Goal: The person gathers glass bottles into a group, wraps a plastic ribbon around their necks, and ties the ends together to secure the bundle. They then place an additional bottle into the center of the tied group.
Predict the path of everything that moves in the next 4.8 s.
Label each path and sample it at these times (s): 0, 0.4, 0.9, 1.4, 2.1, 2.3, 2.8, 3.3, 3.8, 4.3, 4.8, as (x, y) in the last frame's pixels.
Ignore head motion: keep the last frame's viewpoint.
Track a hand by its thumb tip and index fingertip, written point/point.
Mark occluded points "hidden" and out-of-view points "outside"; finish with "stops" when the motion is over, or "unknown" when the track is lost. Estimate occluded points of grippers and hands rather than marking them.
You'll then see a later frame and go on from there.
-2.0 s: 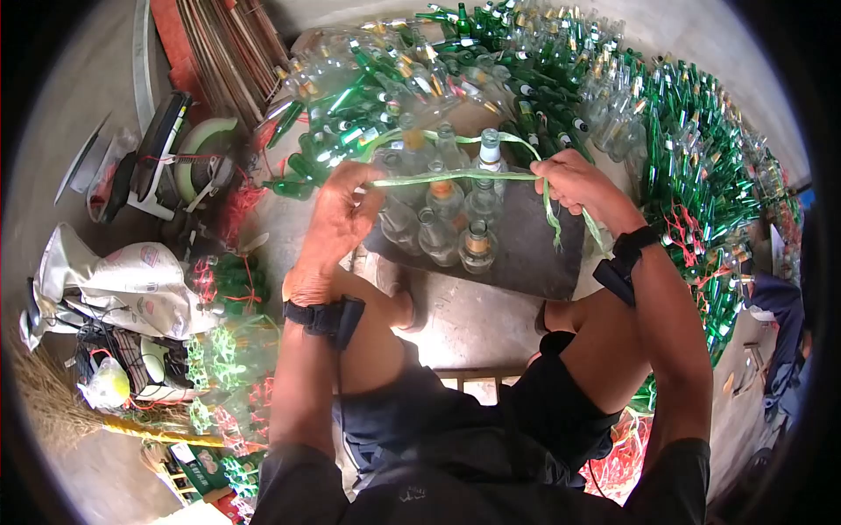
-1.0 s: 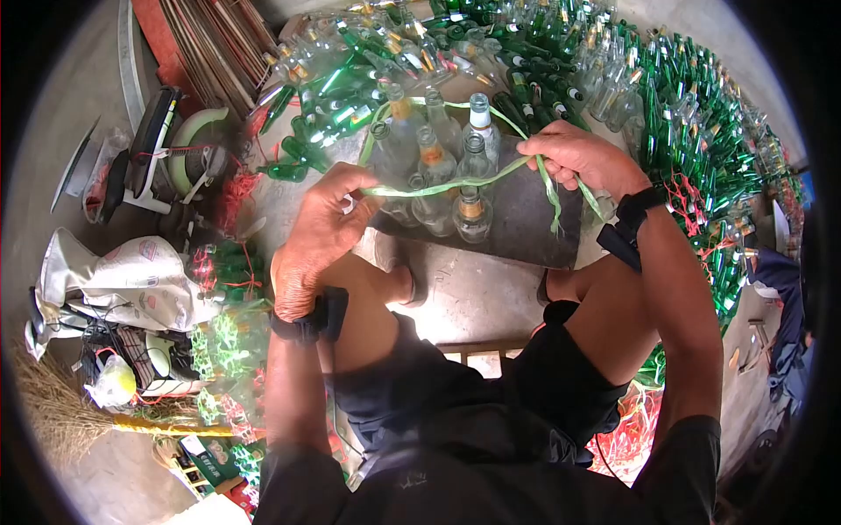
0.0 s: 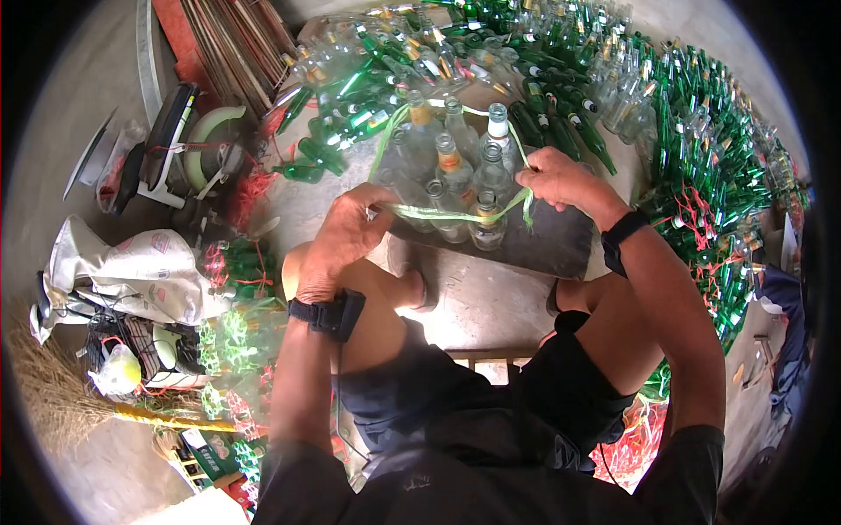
light green plastic ribbon: (467, 217) (467, 216) (470, 214) (472, 215) (474, 227) (475, 231) stops
left hand: (385, 216)/(395, 201) (382, 211)/(393, 199) (380, 206)/(383, 199) (375, 195)/(384, 190) (390, 180)/(391, 168) (392, 158)/(388, 155) (396, 150)/(399, 158) (398, 155)/(401, 163) (396, 161)/(400, 170) (394, 166)/(396, 167) (390, 182)/(386, 177)
right hand: (520, 175)/(535, 187) (525, 168)/(540, 183) (524, 164)/(545, 174) (521, 156)/(540, 168) (518, 146)/(525, 157) (521, 143)/(528, 156) (521, 155)/(525, 166) (521, 158)/(525, 170) (520, 154)/(524, 167) (515, 171)/(518, 185) (520, 166)/(525, 179)

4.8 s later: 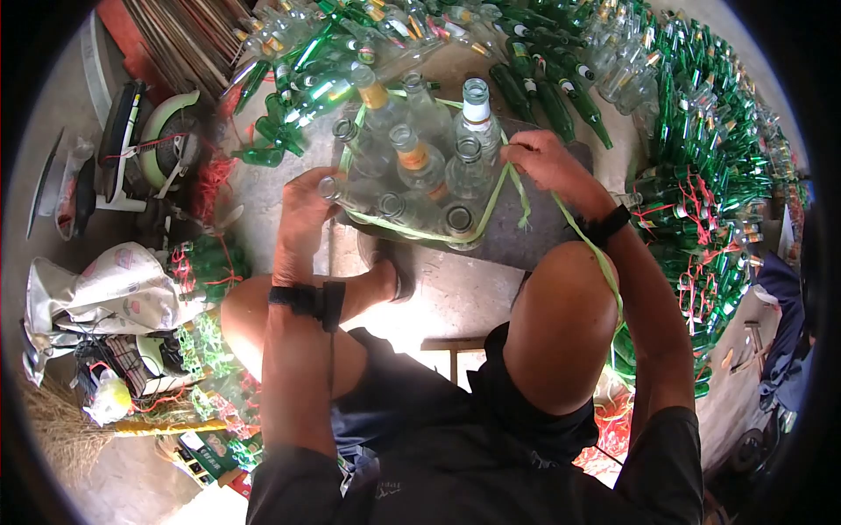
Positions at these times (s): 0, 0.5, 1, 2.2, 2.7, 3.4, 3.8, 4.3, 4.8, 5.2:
left hand: (342, 182)/(340, 171) (340, 195)/(346, 186) (348, 182)/(349, 175) (351, 174)/(353, 178) (354, 165)/(357, 165) (357, 139)/(361, 135) (364, 131)/(362, 118) (358, 111)/(360, 98) (365, 103)/(368, 101) (364, 101)/(367, 101)
right hand: (505, 152)/(510, 166) (506, 151)/(509, 165) (509, 170)/(525, 183) (494, 225)/(499, 241) (504, 161)/(506, 164) (502, 136)/(501, 114) (508, 132)/(503, 118) (511, 119)/(502, 112) (505, 130)/(497, 125) (503, 133)/(496, 127)

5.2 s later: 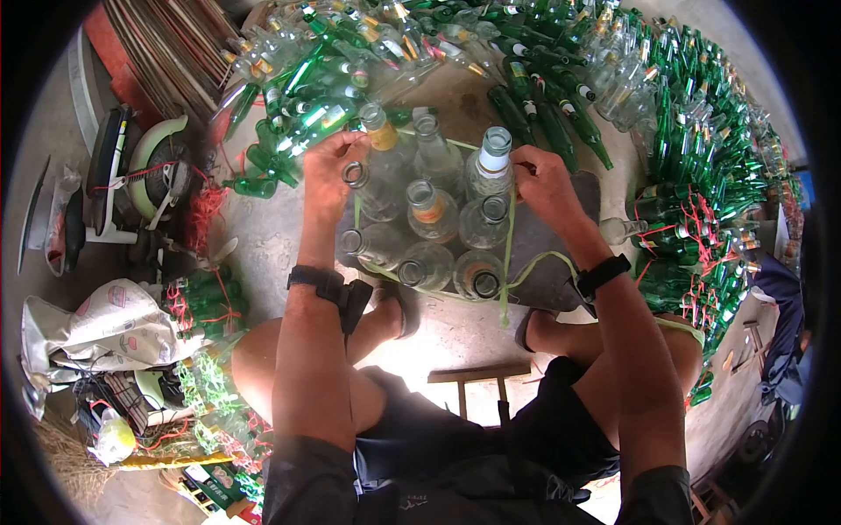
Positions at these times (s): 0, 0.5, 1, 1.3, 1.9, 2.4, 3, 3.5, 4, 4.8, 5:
left hand: (368, 140)/(370, 138) (367, 141)/(372, 140) (368, 146)/(378, 139) (365, 144)/(378, 141) (369, 149)/(377, 148) (371, 178)/(370, 171) (363, 192)/(371, 196) (358, 214)/(357, 201) (360, 221)/(363, 217) (353, 239)/(355, 251) (355, 247)/(360, 262)
right hand: (515, 171)/(506, 164) (508, 151)/(502, 153) (431, 132)/(425, 133) (418, 136)/(409, 132) (421, 140)/(418, 142) (425, 147)/(426, 145) (460, 145)/(453, 147) (518, 161)/(500, 159) (507, 203)/(505, 190) (509, 279)/(500, 275) (505, 290)/(494, 280)

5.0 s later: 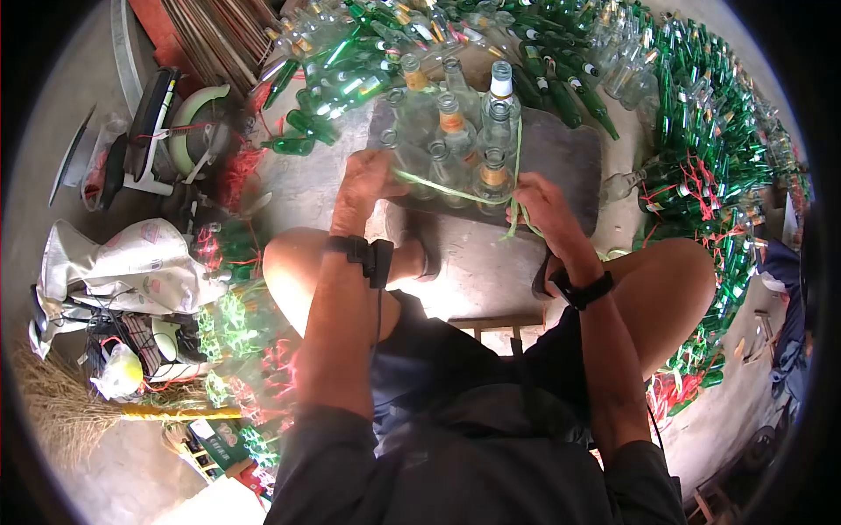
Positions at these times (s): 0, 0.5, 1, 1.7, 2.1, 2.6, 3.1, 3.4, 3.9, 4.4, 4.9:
left hand: (391, 153)/(394, 166) (391, 149)/(395, 164) (409, 167)/(392, 157) (404, 171)/(384, 156) (398, 170)/(386, 156) (401, 168)/(389, 158) (398, 171)/(389, 159) (403, 174)/(391, 166) (404, 177)/(394, 168) (404, 179)/(398, 177) (407, 187)/(402, 184)
right hand: (516, 190)/(507, 187) (511, 193)/(507, 183) (507, 198)/(505, 180) (504, 199)/(507, 182) (502, 203)/(509, 183) (498, 202)/(507, 183) (500, 199)/(505, 184) (502, 203)/(507, 185) (510, 196)/(509, 186) (512, 198)/(513, 194) (514, 202)/(516, 197)

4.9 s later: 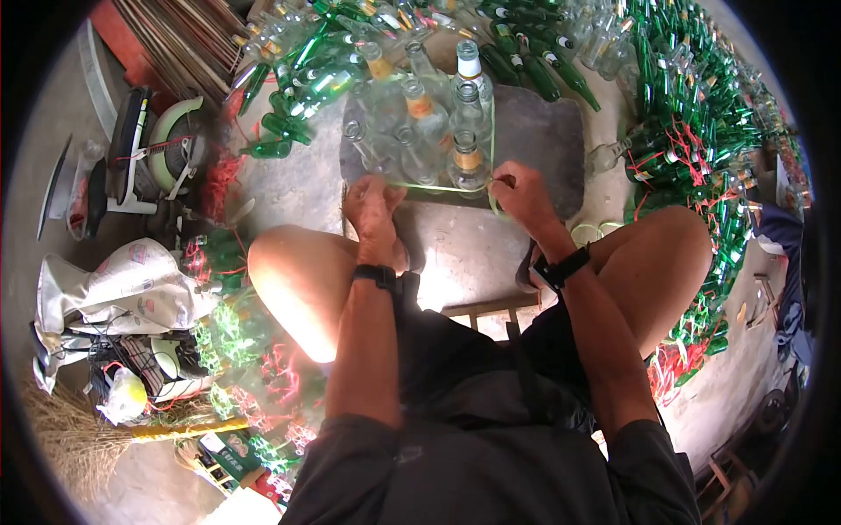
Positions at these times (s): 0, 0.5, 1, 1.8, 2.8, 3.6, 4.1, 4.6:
left hand: (382, 179)/(377, 177) (382, 174)/(370, 161) (364, 165)/(365, 165) (361, 131)/(365, 127) (364, 120)/(368, 121) (371, 135)/(373, 135) (374, 103)/(380, 107) (377, 99)/(381, 103)
right hand: (494, 183)/(495, 178) (491, 180)/(494, 176) (501, 151)/(498, 153) (495, 114)/(494, 122) (498, 67)/(497, 79) (459, 81)/(454, 82) (416, 70)/(423, 76) (421, 79)/(428, 83)

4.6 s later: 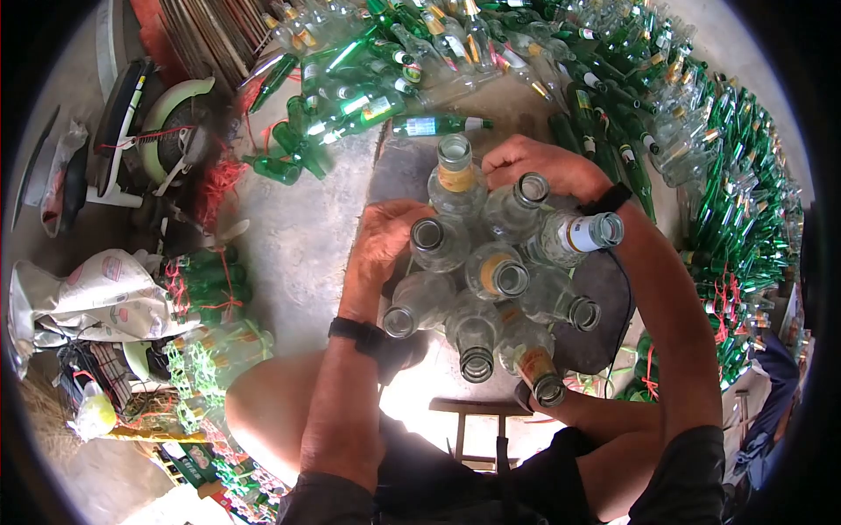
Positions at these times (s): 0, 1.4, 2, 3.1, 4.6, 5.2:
light green plastic ribbon: (502, 361) (534, 335) (529, 339) (496, 345) (495, 337) (497, 343)
left hand: (433, 212)/(436, 214) (425, 243)/(423, 219) (399, 262)/(401, 239) (406, 308)/(410, 309) (475, 333)/(472, 340) (439, 314)/(440, 324)
right hand: (495, 182)/(501, 191) (557, 210)/(538, 210) (568, 266)/(564, 240) (544, 321)/(538, 318) (535, 327)/(534, 326) (546, 318)/(538, 324)

